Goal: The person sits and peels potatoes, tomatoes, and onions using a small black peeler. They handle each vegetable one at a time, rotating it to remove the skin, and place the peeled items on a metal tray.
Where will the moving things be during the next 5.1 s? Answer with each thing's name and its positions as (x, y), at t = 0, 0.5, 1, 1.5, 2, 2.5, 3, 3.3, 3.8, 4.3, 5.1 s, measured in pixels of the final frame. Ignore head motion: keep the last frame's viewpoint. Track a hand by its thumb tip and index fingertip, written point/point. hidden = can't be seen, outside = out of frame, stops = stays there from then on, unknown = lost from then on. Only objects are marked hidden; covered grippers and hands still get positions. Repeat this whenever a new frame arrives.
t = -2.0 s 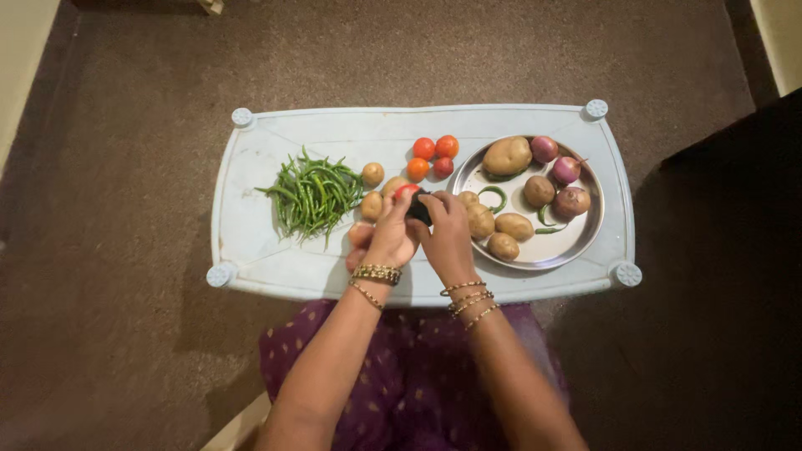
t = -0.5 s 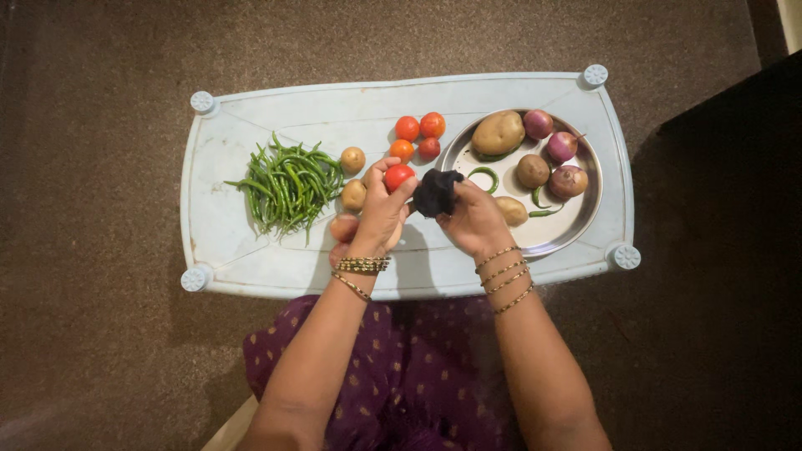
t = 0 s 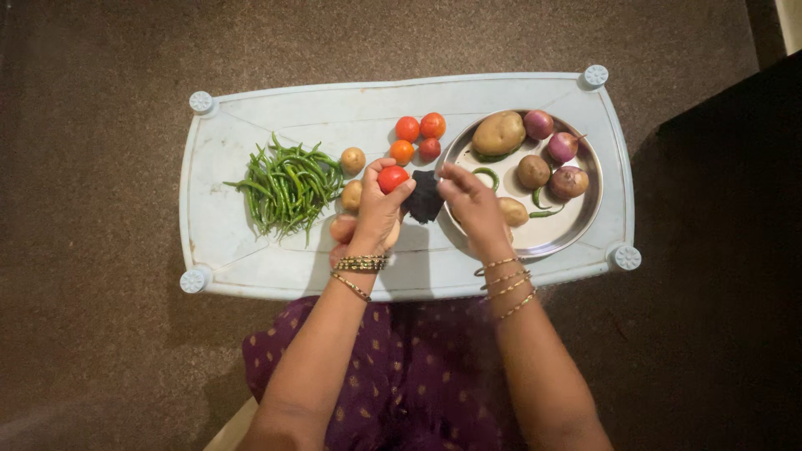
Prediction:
red tomato: (393, 180) (420, 186) (424, 188) (413, 173) (431, 189) (408, 174) (432, 186) (416, 175) (435, 189) (413, 175) (422, 182)
small black peeler: (424, 197) (454, 187) (444, 184) (414, 188) (442, 180) (419, 187) (448, 180) (420, 185) (446, 177) (408, 194) (439, 197)
left hand: (412, 185)/(393, 163) (415, 185)/(410, 168) (425, 186)/(421, 172) (400, 172)/(408, 161) (435, 194)/(431, 173) (408, 175)/(405, 157) (432, 193)/(426, 165) (420, 192)/(412, 157) (440, 203)/(430, 172) (414, 196)/(415, 156) (434, 198)/(418, 166)
right hand: (443, 188)/(444, 170) (458, 184)/(457, 175) (456, 180)/(456, 174) (420, 199)/(416, 181) (450, 176)/(445, 164) (423, 191)/(426, 183) (451, 181)/(449, 167) (432, 189)/(430, 178) (452, 175)/(447, 166) (417, 200)/(414, 189) (444, 179)/(435, 179)

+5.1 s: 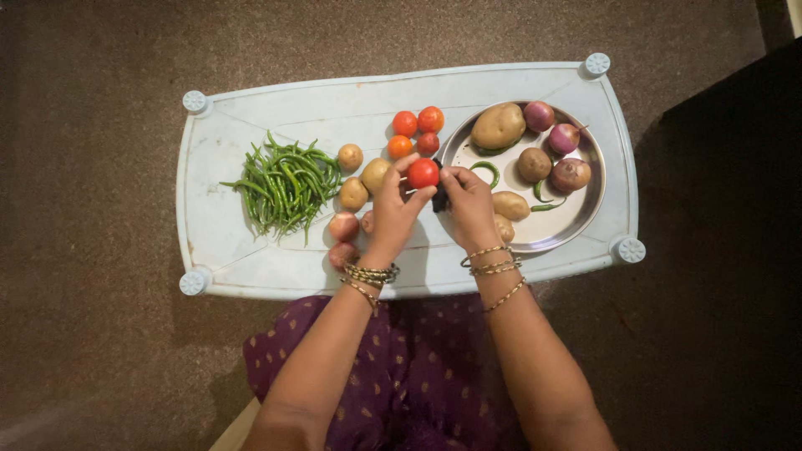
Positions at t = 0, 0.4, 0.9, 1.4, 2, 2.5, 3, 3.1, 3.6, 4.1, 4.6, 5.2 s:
red tomato: (422, 174) (417, 172) (416, 175) (411, 168) (418, 171) (421, 176) (410, 168) (405, 167) (425, 179) (421, 178) (409, 170) (425, 183)
small black peeler: (440, 189) (425, 177) (437, 180) (431, 189) (430, 181) (433, 180) (420, 186) (415, 193) (443, 179) (437, 177) (410, 185) (439, 178)
left hand: (435, 191)/(417, 158) (416, 178)/(413, 169) (405, 172)/(415, 159) (407, 172)/(405, 152) (420, 177)/(421, 153) (422, 182)/(425, 155) (406, 170)/(406, 150) (396, 167)/(399, 151) (420, 179)/(416, 164) (417, 176)/(421, 158) (397, 168)/(409, 154) (427, 185)/(426, 160)
right hand: (444, 171)/(435, 171) (426, 181)/(427, 171) (442, 182)/(438, 176) (425, 190)/(430, 179) (440, 176)/(438, 167) (440, 175)/(434, 166) (420, 188)/(422, 181) (416, 195)/(416, 188) (442, 176)/(440, 164) (443, 177)/(438, 166) (414, 193)/(412, 187) (443, 175)/(435, 170)

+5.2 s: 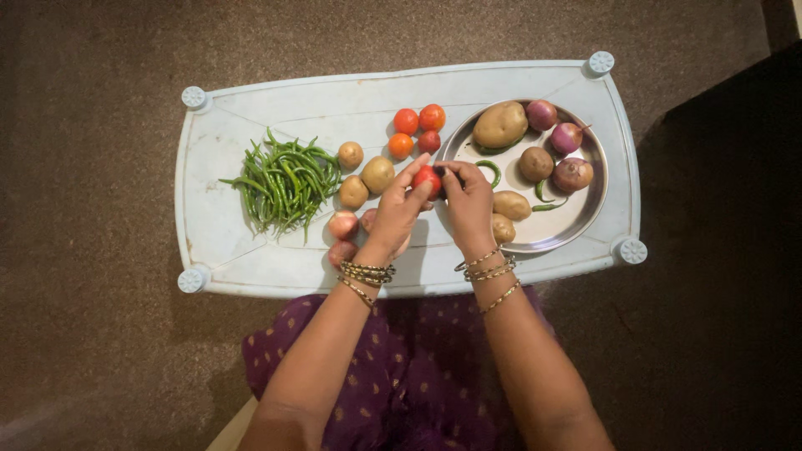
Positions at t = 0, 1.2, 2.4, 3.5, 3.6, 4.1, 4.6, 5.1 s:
red tomato: (426, 182) (429, 181) (419, 180) (416, 182) (416, 184) (437, 190) (409, 177) (411, 185)
small black peeler: (440, 177) (441, 174) (438, 183) (426, 187) (424, 193) (446, 181) (423, 171) (440, 186)
left hand: (428, 183)/(428, 158) (424, 179)/(426, 163) (422, 180)/(414, 164) (424, 196)/(401, 151) (423, 200)/(401, 152) (442, 208)/(418, 154) (406, 179)/(409, 171) (399, 179)/(405, 178)
right hand: (445, 173)/(437, 168) (447, 174)/(446, 164) (442, 176)/(437, 173) (420, 194)/(422, 186) (417, 200)/(418, 191) (452, 170)/(444, 172) (420, 186)/(423, 180) (441, 184)/(442, 178)

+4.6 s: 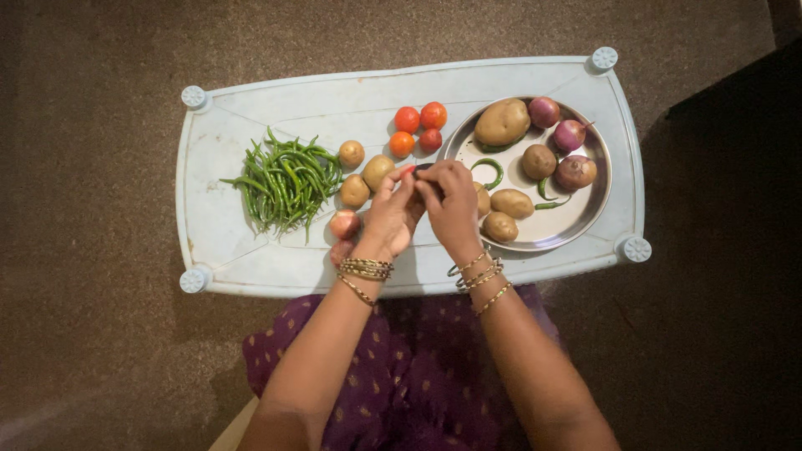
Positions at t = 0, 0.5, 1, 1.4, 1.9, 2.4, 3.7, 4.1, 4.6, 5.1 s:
red tomato: (410, 174) (412, 182) (388, 178) (424, 155) (428, 156) stops
small black peeler: (424, 169) (440, 183) (495, 164) (560, 150) (631, 158) (660, 172) (494, 152) (448, 177) (420, 172) (448, 175)
pink-purple onion: (569, 135) (569, 135) (569, 135) (569, 135) (569, 135) (569, 135) (423, 192) (423, 188) (408, 174) (430, 186)
brownish red onion: (575, 172) (575, 172) (575, 172) (575, 172) (575, 172) (582, 166) (555, 190) stops
round dark brown potato: (539, 162) (539, 162) (539, 162) (539, 162) (539, 162) (540, 154) hidden (518, 169) stops
left hand: (406, 176)/(410, 169) (400, 176)/(406, 176) (402, 181)/(383, 167) (429, 168)/(420, 141) (433, 166)/(429, 141) (583, 190)/(592, 156) (430, 192)/(418, 165) (413, 180)/(416, 163) (395, 165)/(405, 155) (419, 179)/(419, 165)
right hand: (420, 184)/(423, 177) (442, 182)/(443, 175) (496, 158)/(500, 149) (566, 144)/(575, 136) (643, 159)/(657, 154) (674, 175)/(689, 171) (501, 151)/(506, 139) (449, 174)/(451, 164) (417, 191)/(419, 182) (452, 171)/(447, 165)

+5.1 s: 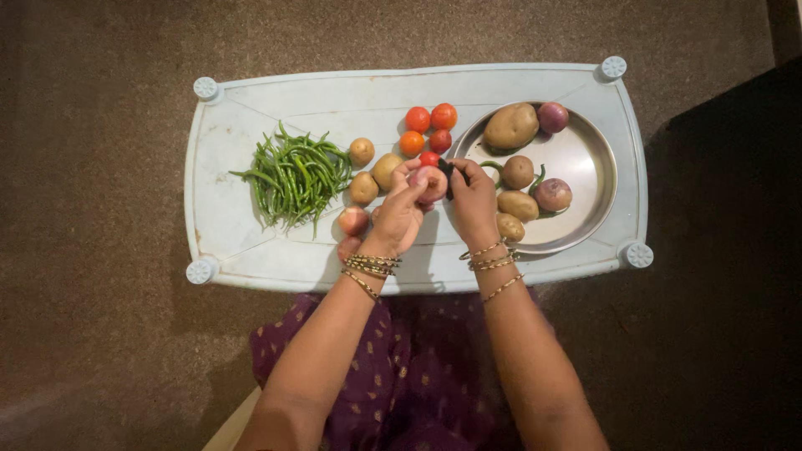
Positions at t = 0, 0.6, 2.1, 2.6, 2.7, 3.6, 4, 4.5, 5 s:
small black peeler: (446, 174) (415, 175) (440, 173) (430, 175) (428, 176) (409, 179) (433, 174) (426, 179) (418, 185)
pink-purple onion: (429, 184) (405, 172) (434, 192) hidden hidden hidden (431, 197) stops
left hand: (418, 177)/(418, 164) (392, 163)/(403, 157) (433, 187)/(435, 173) (401, 173)/(413, 162) (404, 174)/(416, 164) (395, 170)/(407, 158) (425, 182)/(434, 169) (397, 170)/(413, 162) (409, 174)/(422, 165)
right hand: (450, 171)/(446, 164) (415, 190)/(416, 182) (448, 165)/(433, 166) (416, 183)/(412, 162) (424, 178)/(413, 162) (411, 190)/(412, 160) (440, 168)/(423, 165) (416, 182)/(417, 156) (426, 177)/(416, 161)

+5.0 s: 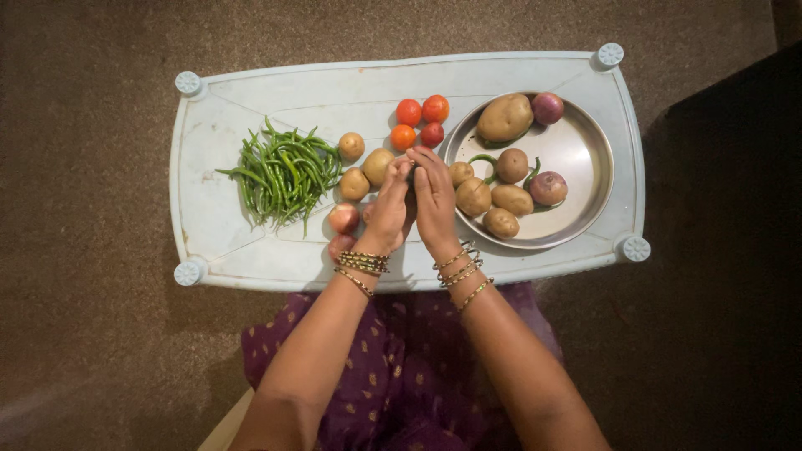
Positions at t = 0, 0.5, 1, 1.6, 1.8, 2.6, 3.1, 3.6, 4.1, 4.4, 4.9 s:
small black peeler: (411, 179) (429, 169) (429, 168) (428, 166) (438, 164) (410, 182) (403, 174) (405, 176) (422, 168) (437, 162) (421, 176)
left hand: (402, 168)/(415, 158) (419, 178)/(428, 168) (394, 165)/(411, 157) (417, 176)/(429, 166) (433, 192)/(431, 169) (403, 175)/(413, 164) (390, 177)/(397, 168) (388, 168)/(397, 160) (410, 172)/(422, 164) (429, 182)/(430, 169) (411, 167)/(420, 158)
right hand: (419, 170)/(409, 154) (438, 159)/(419, 160) (412, 174)/(415, 149) (438, 161)/(417, 159) (448, 159)/(426, 153) (419, 171)/(408, 158) (413, 173)/(407, 155) (409, 183)/(407, 157) (435, 166)/(416, 159) (453, 157)/(434, 153) (430, 168)/(421, 150)

